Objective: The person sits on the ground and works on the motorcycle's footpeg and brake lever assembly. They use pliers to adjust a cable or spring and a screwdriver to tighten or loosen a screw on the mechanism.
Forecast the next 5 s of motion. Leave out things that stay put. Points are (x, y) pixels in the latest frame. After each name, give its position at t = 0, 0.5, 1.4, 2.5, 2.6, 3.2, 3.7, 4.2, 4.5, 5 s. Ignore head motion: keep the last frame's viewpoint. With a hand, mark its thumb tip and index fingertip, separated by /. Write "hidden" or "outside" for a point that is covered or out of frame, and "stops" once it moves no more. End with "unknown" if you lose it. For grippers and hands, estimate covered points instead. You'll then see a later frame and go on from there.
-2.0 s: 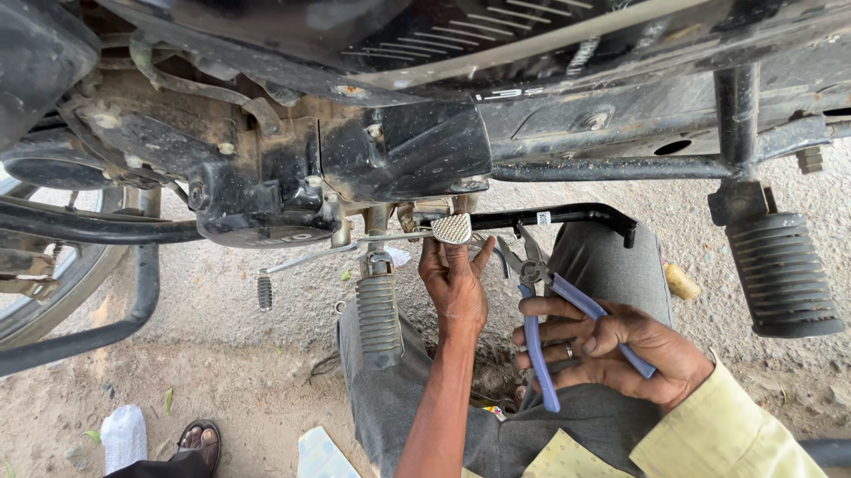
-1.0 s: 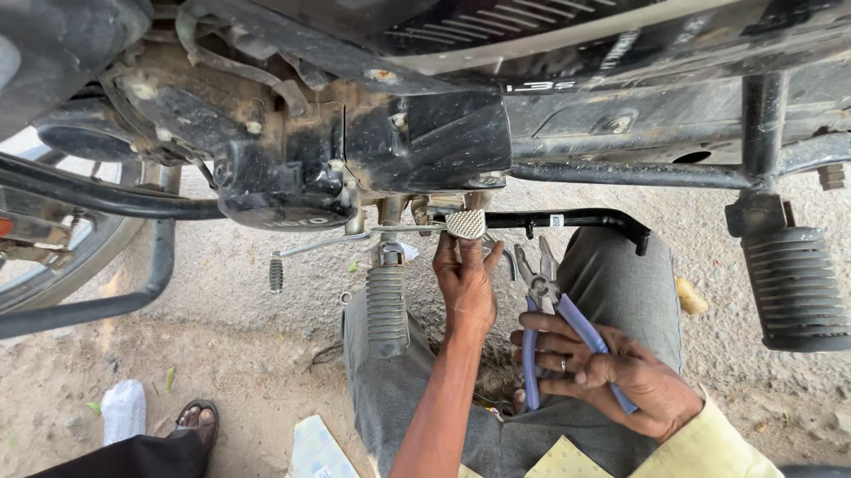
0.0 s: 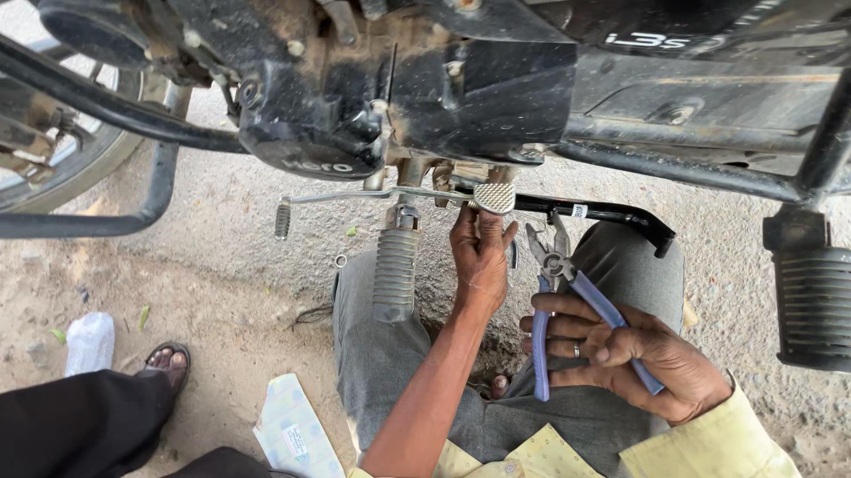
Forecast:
blue-handled pliers: (558, 276) (564, 282) (572, 265) (580, 319) (569, 318) (556, 284) stops
metal coil spring with hooks: hidden (476, 202) hidden (501, 253) (502, 248) (508, 220) stops
left hand: (497, 211)/(500, 202) (501, 208)/(508, 201) (506, 206)/(505, 191) (508, 207)/(515, 193) (508, 207)/(516, 194) (496, 214)/(508, 201) (489, 217)/(494, 189) stops
right hand: (604, 348)/(548, 314) (622, 343)/(556, 310) (621, 335)/(560, 297) (612, 419)/(555, 350) (607, 428)/(550, 346) (595, 373)/(541, 316) (597, 349)/(565, 323) (595, 350)/(549, 321) (604, 338)/(550, 320) (587, 317)/(562, 329)

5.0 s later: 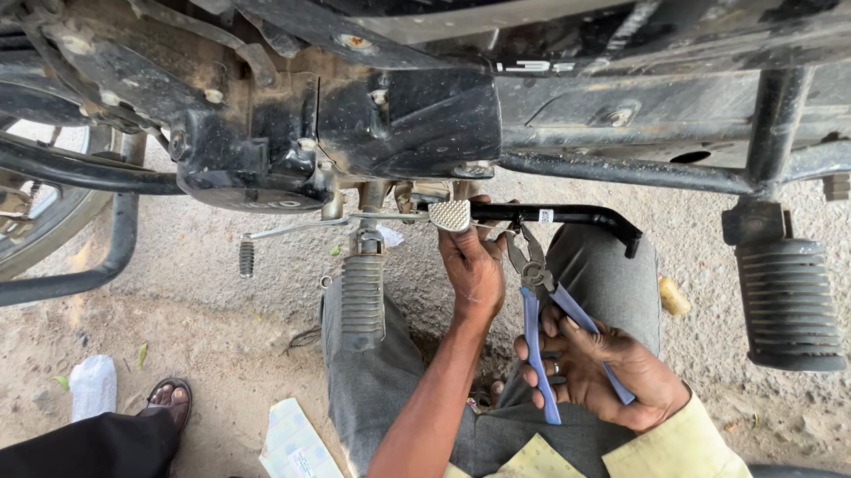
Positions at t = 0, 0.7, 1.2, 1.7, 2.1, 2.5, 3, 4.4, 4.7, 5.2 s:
blue-handled pliers: (539, 284) (543, 250) (547, 279) (547, 282) (551, 271) (547, 273) (546, 279) (531, 284) (528, 279) (524, 278)
metal coil spring with hooks: (481, 226) (460, 225) (446, 225) (457, 222) (459, 217) (460, 215) (460, 217) (476, 220) stops
left hand: (459, 221)/(469, 196) (470, 207)/(473, 183) (466, 216)/(469, 216) (461, 219)/(472, 208) (464, 214)/(468, 203) (465, 211)/(467, 198) (473, 210)/(471, 198) (465, 219)/(463, 192) stops
right hand: (572, 317)/(548, 331) (566, 293)/(545, 296) (583, 309)/(549, 302) (585, 333)/(585, 317) (594, 322)/(591, 304) (595, 339)/(583, 321) (599, 355)/(535, 314) (579, 363)/(516, 313) (578, 356)/(516, 309) (571, 356)/(510, 306)

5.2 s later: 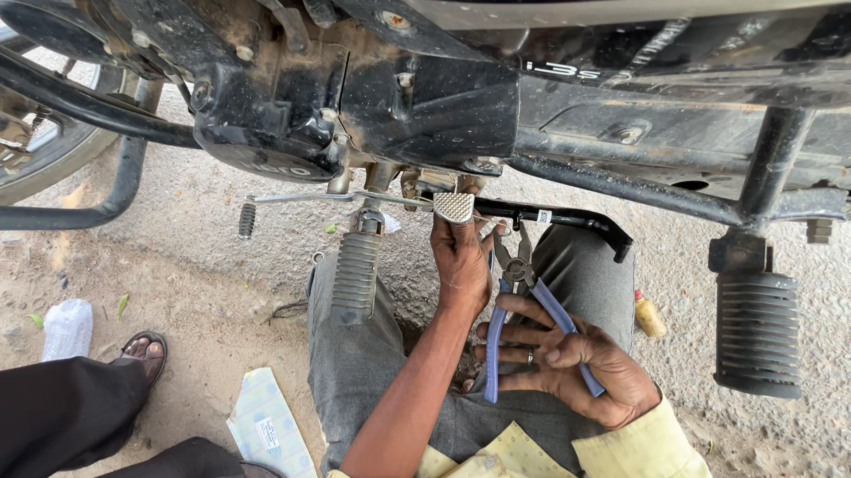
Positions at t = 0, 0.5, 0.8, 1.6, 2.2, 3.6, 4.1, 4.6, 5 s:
blue-handled pliers: (517, 280) (523, 280) (523, 275) (615, 376) (669, 437) stops
long blue-handled screwdriver: hidden hidden hidden hidden (552, 375) (550, 341) (640, 268) (623, 253) (628, 259)
metal coil spring with hooks: (476, 219) hidden hidden hidden (476, 193) (496, 211) (498, 220) (494, 214) (496, 213)
black motorcycle side stand: (551, 215) (551, 215) (551, 215) (551, 228) (487, 258) (573, 218) (575, 218) (575, 218) (565, 226)
left hand: (465, 211)/(469, 187) (468, 207)/(470, 190) (464, 204)/(468, 188) (488, 201)/(491, 187) (481, 211)/(487, 213) (493, 210)/(512, 192) (497, 222)/(516, 199) (487, 214)/(522, 209) (495, 215)/(516, 212)
right hand: (552, 361)/(500, 306) (553, 349)/(508, 302) (552, 350)/(508, 297) (631, 385)/(650, 388) (559, 399)/(580, 382) (507, 384)/(511, 382) (551, 262)/(536, 265) (535, 232)/(534, 232) (545, 247)/(551, 243)

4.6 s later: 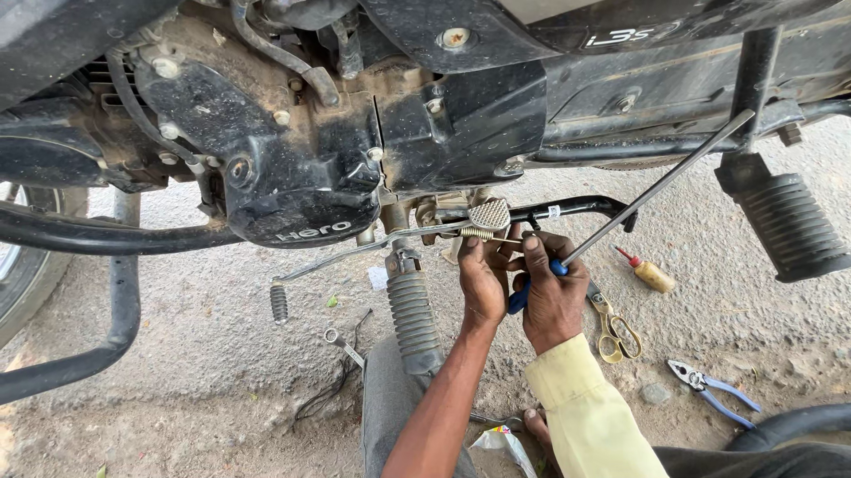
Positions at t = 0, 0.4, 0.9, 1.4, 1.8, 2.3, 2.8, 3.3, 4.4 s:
long blue-handled screwdriver: (612, 224) (616, 229) (511, 360) (477, 344) (485, 304) (461, 356) (451, 357) (476, 325) (456, 325)
metal coil spring with hooks: (480, 234) (481, 233) (471, 236) (468, 235) (467, 236) (464, 238) (463, 236) (464, 235) (457, 240)
left hand: (470, 238)/(498, 223) (482, 234)/(497, 227) (479, 240)/(486, 218) (478, 238)/(487, 220) (476, 240)/(488, 233) (476, 246)/(489, 244) stops
right hand: (529, 234)/(526, 235) (542, 244)/(543, 240) (508, 401)/(486, 393) (466, 355)/(452, 362) (479, 316)/(462, 317) (504, 407)/(501, 386) (521, 409)/(507, 388) (521, 415)/(510, 395) (525, 421)/(511, 400)

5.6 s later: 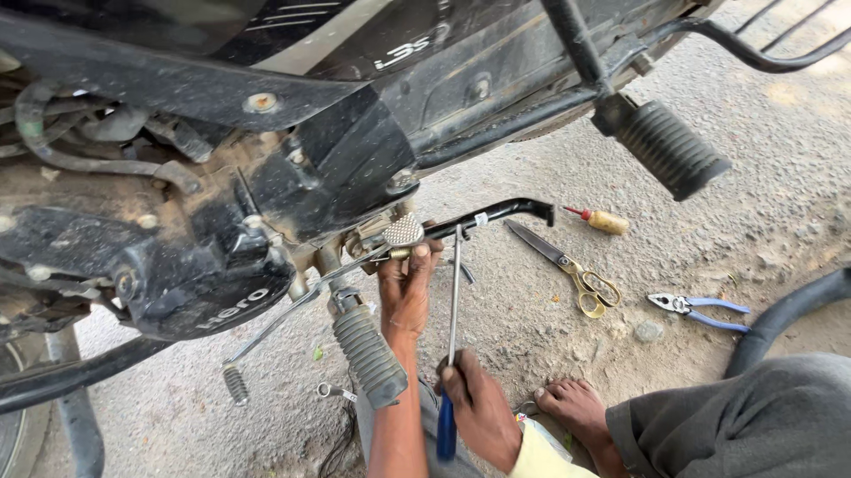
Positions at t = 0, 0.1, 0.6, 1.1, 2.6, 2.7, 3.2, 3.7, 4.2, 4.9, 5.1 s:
long blue-handled screwdriver: (452, 339) (447, 352) (430, 354) (420, 346) (488, 282) (488, 282) (488, 282) (488, 282) (496, 267) (480, 360) (468, 356)
metal coil spring with hooks: (402, 252) (401, 253) (400, 256) (399, 261) (484, 319) (491, 282) (406, 250) (406, 241) (409, 242) (403, 248) (402, 247)
black motorcycle side stand: (484, 216) (485, 223) (485, 213) (485, 220) (484, 220) (484, 220) (487, 204) (495, 196) (483, 196) stops
left hand: (425, 250)/(435, 247) (424, 251)/(435, 248) (422, 253)/(436, 254) (419, 262)/(430, 258) (409, 264)/(403, 258) (402, 264)/(404, 255) (399, 263)/(420, 249) (410, 251)/(412, 233) (415, 248)/(416, 230) (411, 251)/(406, 227) (410, 253)/(404, 226)
right hand: (443, 361)/(443, 366) (438, 374)/(432, 375) (424, 386)/(409, 381) (400, 360)/(390, 350) (479, 313)/(485, 310) (492, 293)/(495, 285) (422, 257)/(424, 241) (424, 237)/(433, 226) (492, 278)/(513, 261) (489, 392)/(479, 394) (471, 392)/(455, 392)

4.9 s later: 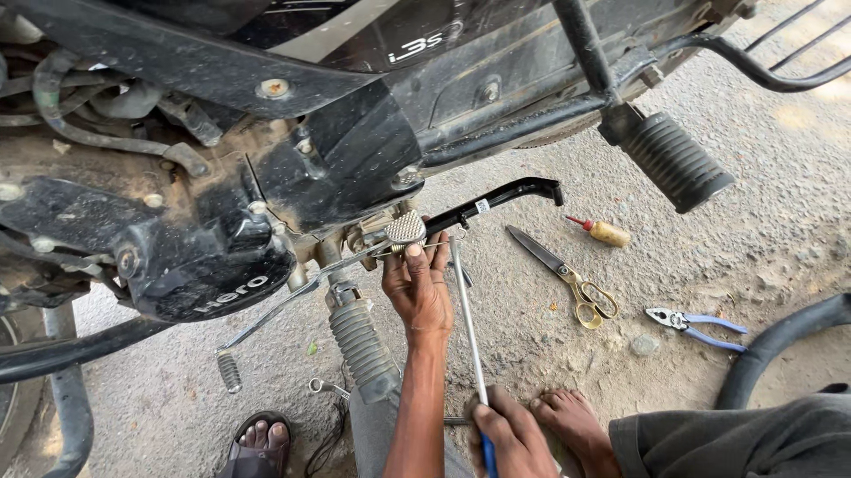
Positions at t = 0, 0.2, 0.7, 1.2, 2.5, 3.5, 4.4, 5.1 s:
long blue-handled screwdriver: (476, 365) (464, 359) (482, 353) (572, 263) (474, 346) (446, 339) (459, 347) (440, 354)
metal coil spring with hooks: (406, 248) (405, 248) (407, 247) (417, 232) (418, 230) (414, 237) (415, 239) (410, 248)
left hand: (413, 252)/(410, 227) (412, 253)/(407, 227) (412, 253)/(408, 229) (424, 237)/(427, 225) (432, 233)/(434, 219) (425, 242)/(432, 234) (427, 246)/(432, 236) (423, 251)/(425, 243)
right hand: (483, 397)/(473, 399) (465, 396)/(449, 396) (501, 373)/(477, 369) (719, 256)/(632, 247) (481, 428)/(486, 409) (432, 410)/(432, 372) (464, 413)/(445, 385) (414, 424)/(440, 375)

